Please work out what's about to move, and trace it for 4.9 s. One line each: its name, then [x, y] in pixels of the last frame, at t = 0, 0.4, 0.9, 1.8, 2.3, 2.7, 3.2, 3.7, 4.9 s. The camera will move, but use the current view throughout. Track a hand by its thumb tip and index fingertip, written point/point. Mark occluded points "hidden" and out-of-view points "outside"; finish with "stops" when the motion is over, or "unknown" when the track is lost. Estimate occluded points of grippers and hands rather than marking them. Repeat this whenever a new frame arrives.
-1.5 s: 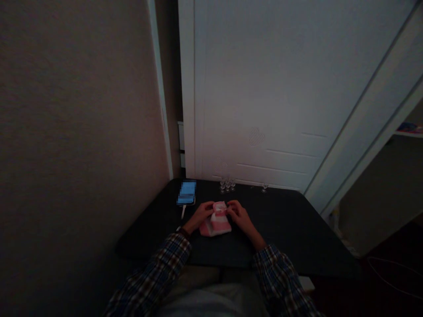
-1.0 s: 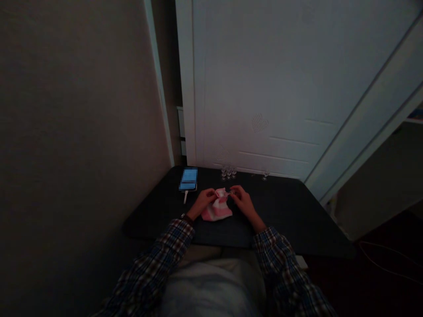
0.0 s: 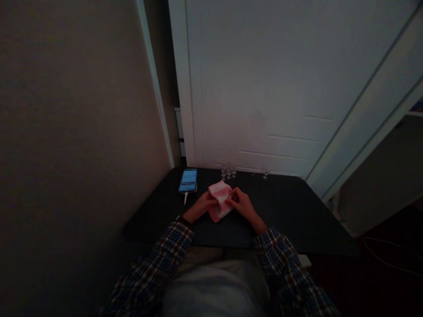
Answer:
left hand: [219, 201]/[222, 191] [219, 199]/[220, 188] [212, 190]/[214, 186] [213, 193]/[216, 190] [214, 193]/[217, 190] [214, 193]/[217, 190] [217, 197]/[218, 193] stops

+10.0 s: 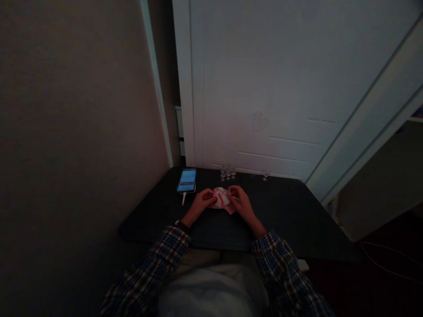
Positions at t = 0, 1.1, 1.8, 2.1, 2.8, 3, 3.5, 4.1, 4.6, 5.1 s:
right hand: [230, 197]/[229, 189] [229, 196]/[229, 199] [227, 199]/[228, 190] [228, 199]/[229, 196] [226, 201]/[228, 191] [227, 200]/[228, 194] [229, 197]/[227, 195] [227, 199]/[227, 196] [228, 198]/[228, 204] [226, 200]/[229, 191]

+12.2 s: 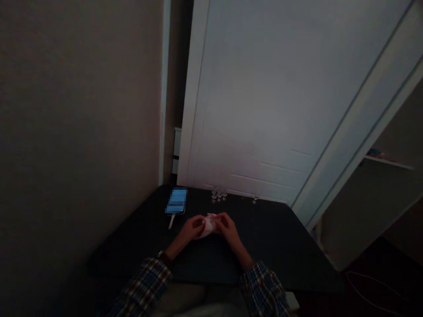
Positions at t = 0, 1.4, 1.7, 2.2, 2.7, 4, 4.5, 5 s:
left hand: [208, 222]/[210, 219] [205, 223]/[207, 219] [204, 222]/[206, 217] [203, 223]/[204, 218] [205, 224]/[206, 219] [202, 218]/[200, 212] [204, 218]/[202, 213] [204, 220]/[204, 216]
right hand: [217, 218]/[216, 217] [215, 221]/[214, 221] [216, 221]/[215, 217] [217, 217]/[216, 218] [214, 221]/[214, 218] [209, 226]/[212, 216] [215, 218]/[214, 217] [215, 219]/[216, 215]

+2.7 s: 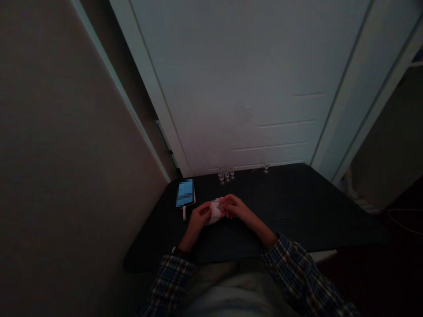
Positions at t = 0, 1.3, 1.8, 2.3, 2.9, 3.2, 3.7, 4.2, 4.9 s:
left hand: [214, 211]/[215, 205] [209, 206]/[208, 200] [210, 206]/[209, 201] [212, 207]/[212, 203] stops
right hand: [222, 206]/[222, 203] [219, 212]/[220, 201] [222, 202]/[223, 201] [223, 203]/[224, 199] [225, 202]/[226, 203] [228, 198]/[227, 203] [222, 207]/[223, 203] stops

